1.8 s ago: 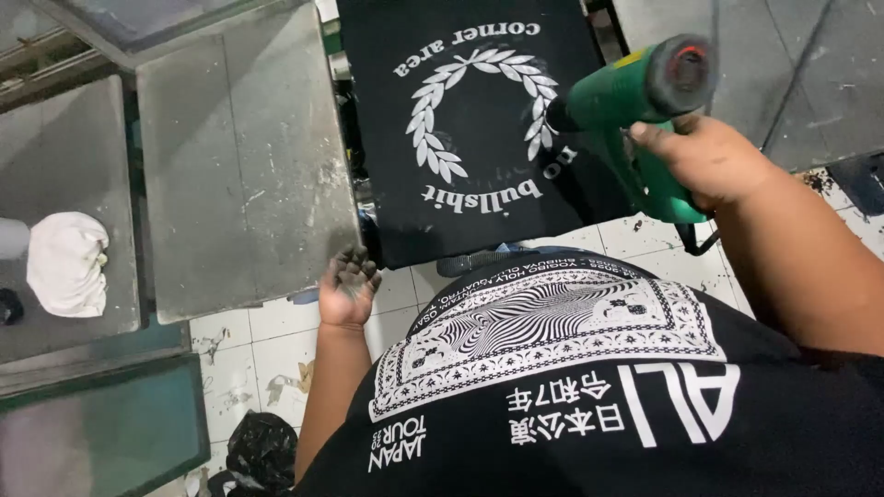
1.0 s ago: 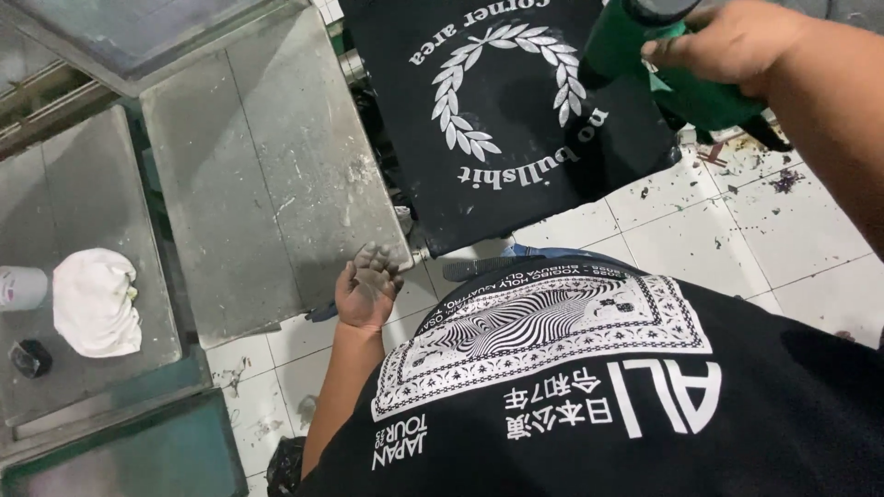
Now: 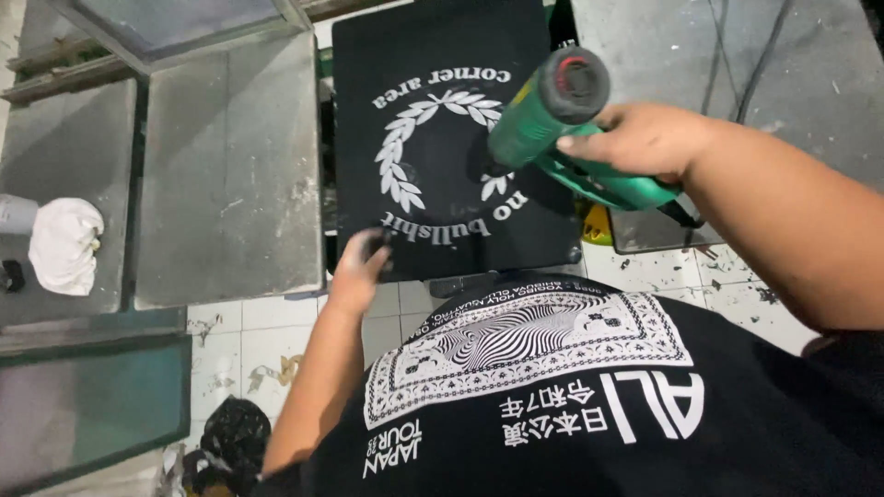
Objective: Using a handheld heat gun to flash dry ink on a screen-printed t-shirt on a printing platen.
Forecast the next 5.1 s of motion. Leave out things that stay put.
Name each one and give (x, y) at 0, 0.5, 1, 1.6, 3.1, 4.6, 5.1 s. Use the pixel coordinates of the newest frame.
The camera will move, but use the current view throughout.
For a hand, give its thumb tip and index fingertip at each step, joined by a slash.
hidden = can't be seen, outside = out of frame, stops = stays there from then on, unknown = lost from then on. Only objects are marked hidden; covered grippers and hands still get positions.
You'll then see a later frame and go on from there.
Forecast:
green heat gun: (559, 124) (552, 115) (566, 155) (509, 191) (560, 184) (531, 202) (549, 167)
left hand: (385, 249)/(379, 231) (548, 157)/(526, 70) (566, 188)/(559, 115) (485, 212)/(485, 155) (487, 217)/(484, 196) (368, 243)/(379, 226) (400, 233)/(401, 215)
right hand: (561, 130)/(582, 148) (548, 156)/(556, 139) (562, 187)/(567, 164) (509, 222)/(518, 200) (570, 220)/(578, 205) (534, 246)/(556, 228) (547, 202)/(560, 191)

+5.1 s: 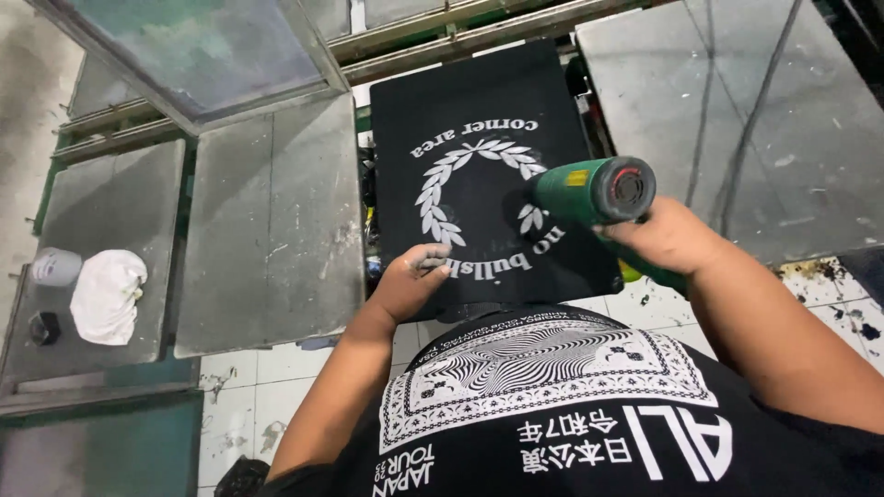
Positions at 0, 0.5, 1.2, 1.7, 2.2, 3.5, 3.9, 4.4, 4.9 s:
green heat gun: (594, 197) (618, 187) (600, 193) (566, 220) (579, 228) (552, 278) (541, 281) (529, 269) (502, 247)
left hand: (449, 266)/(446, 249) (500, 257)/(494, 240) (497, 256)/(493, 236) (452, 270)/(458, 251) (478, 268)/(483, 249) (505, 225)/(527, 236) (495, 230)/(519, 243) (476, 243)/(497, 240) (446, 261)/(473, 273)
right hand: (596, 228)/(604, 219) (630, 207)/(623, 202) (600, 215)/(599, 208) (560, 244)/(574, 235) (576, 260)/(587, 241) (584, 306)/(585, 291) (569, 305)/(568, 293) (546, 290)/(538, 279) (506, 277)/(520, 268)

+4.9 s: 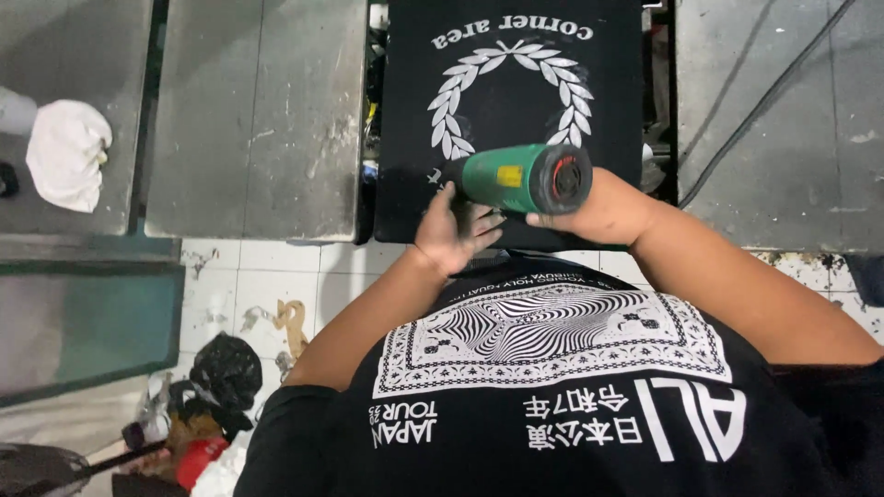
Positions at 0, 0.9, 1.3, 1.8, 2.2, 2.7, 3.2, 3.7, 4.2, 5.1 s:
green heat gun: (522, 179) (481, 130) (482, 133) (456, 124) (466, 115) (449, 123) (451, 124) (432, 138) (435, 135) (454, 140)
left hand: (452, 183)/(479, 200) (473, 168)/(451, 96) (467, 170)/(448, 94) (451, 165)/(420, 96) (459, 159)/(428, 85) (436, 162)/(410, 89) (443, 164)/(413, 93) (435, 179)/(402, 110) (434, 177)/(399, 112) (457, 179)/(428, 119)
right hand: (520, 215)/(536, 207) (548, 150)/(568, 88) (569, 186)/(577, 141) (548, 171)/(555, 128) (558, 156)/(575, 110) (545, 168)/(553, 127) (543, 156)/(562, 124) (526, 177)/(543, 133) (535, 169)/(556, 116) (547, 180)/(558, 137)

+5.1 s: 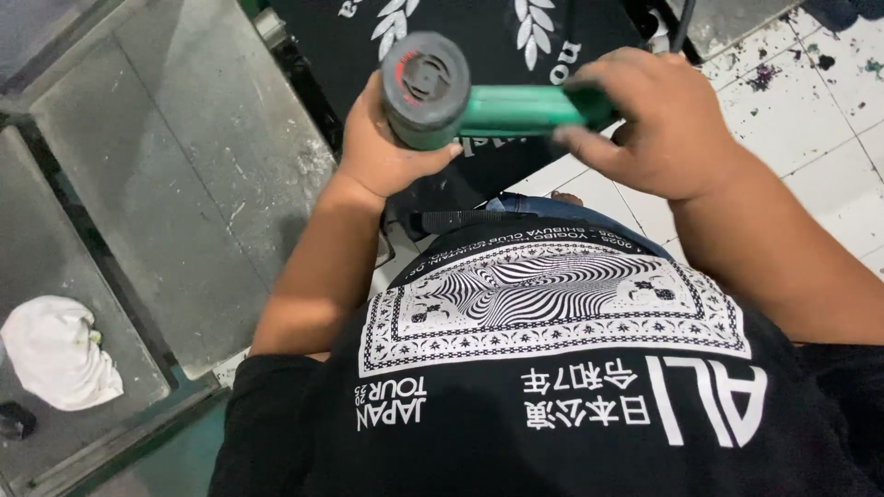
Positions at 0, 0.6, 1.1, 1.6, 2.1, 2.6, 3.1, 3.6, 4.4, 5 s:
green heat gun: (449, 99) (519, 146) (570, 132) (557, 138) (573, 156) (575, 167) (556, 179) (587, 154) (570, 178) (604, 168)
left hand: (455, 145)/(417, 77) (513, 197)/(498, 97) (427, 130)/(422, 121) (444, 167)/(435, 141) (430, 174)/(392, 142) (448, 196)/(408, 173) (436, 204)/(398, 179) (418, 208)/(404, 180) (400, 216)/(396, 200) (335, 161)/(399, 131)
right hand: (559, 139)/(570, 86) (527, 201)/(549, 174) (577, 211)/(597, 186) (555, 212)/(577, 189) (599, 201)/(621, 180) (608, 201)/(611, 187) (584, 212)/(585, 194) (613, 224)/(612, 202) (586, 241)/(581, 214) (632, 216)/(617, 184)

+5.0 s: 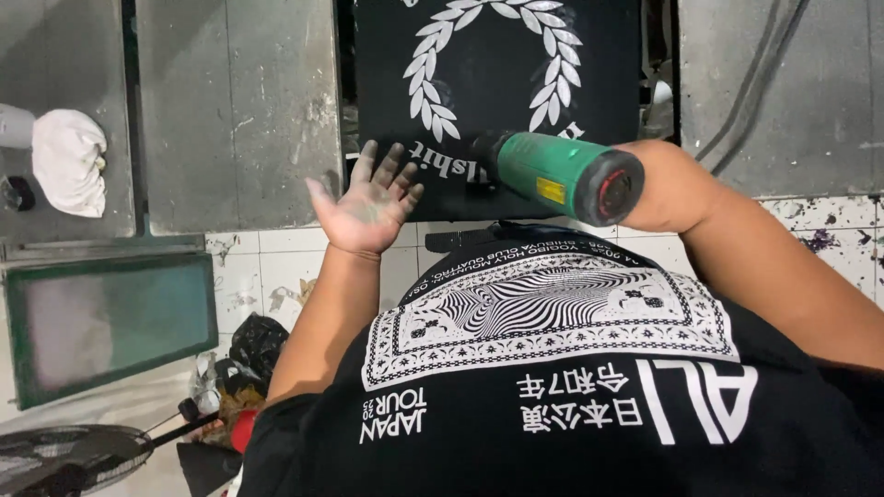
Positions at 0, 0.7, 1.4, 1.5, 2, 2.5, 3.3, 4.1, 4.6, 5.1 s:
green heat gun: (559, 175) (551, 154) (502, 168) (492, 170) (484, 174) (486, 160) (477, 155) (505, 143) (534, 168) (533, 157)
left hand: (313, 174)/(373, 143) (381, 330)/(370, 336) (404, 244)/(410, 231) (408, 239)/(410, 220) (503, 220)/(476, 123) (492, 199)/(455, 118) (483, 183)/(447, 110) (504, 184)/(477, 92) (533, 219)/(548, 124) (455, 185)/(446, 90)
right hand: (585, 220)/(573, 189) (571, 204)/(553, 170) (519, 200)/(540, 183) (513, 201)/(544, 180) (502, 199)/(512, 179) (582, 200)/(574, 151) (578, 192)/(582, 156) (597, 189)/(611, 155) (561, 220)/(584, 170) (542, 204)/(550, 178)

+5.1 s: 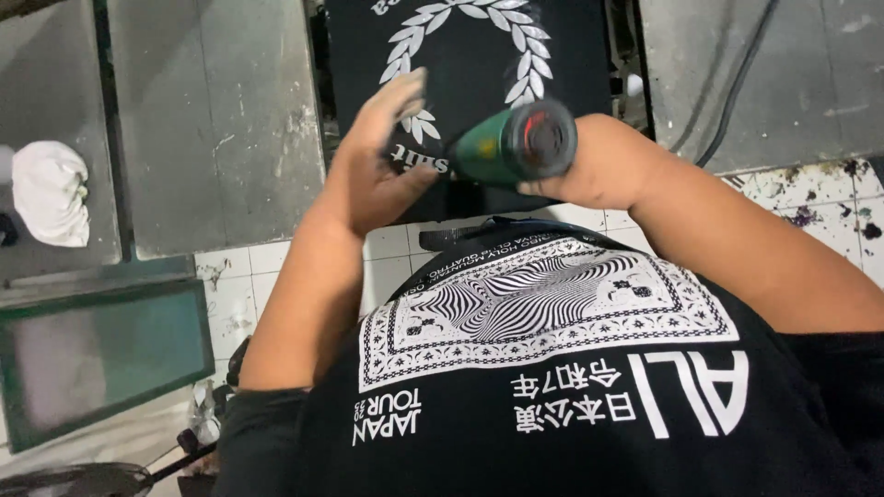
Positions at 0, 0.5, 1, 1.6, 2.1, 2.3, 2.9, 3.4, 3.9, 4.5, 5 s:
green heat gun: (511, 146) (511, 151) (559, 161) (572, 167) (583, 165) (582, 161) (620, 145) (605, 135) (580, 145) (550, 182) (551, 201)
left hand: (433, 172)/(417, 82) (406, 230)/(398, 206) (278, 266)/(313, 243) (254, 288)/(294, 258) (257, 270)/(296, 238) (274, 244)/(311, 218) (456, 217)/(443, 185) (459, 210)/(444, 190) (416, 185)/(408, 172) (385, 195)/(374, 179) (373, 205)/(363, 190)
right hand: (523, 191)/(530, 166) (531, 191)/(544, 169) (587, 203)/(573, 155) (582, 206)/(578, 159) (584, 211)/(584, 170) (582, 207)/(584, 170) (621, 180)/(625, 154) (629, 167)/(633, 149) (584, 179)/(597, 173) (544, 222)/(576, 210) (541, 232)/(580, 226)

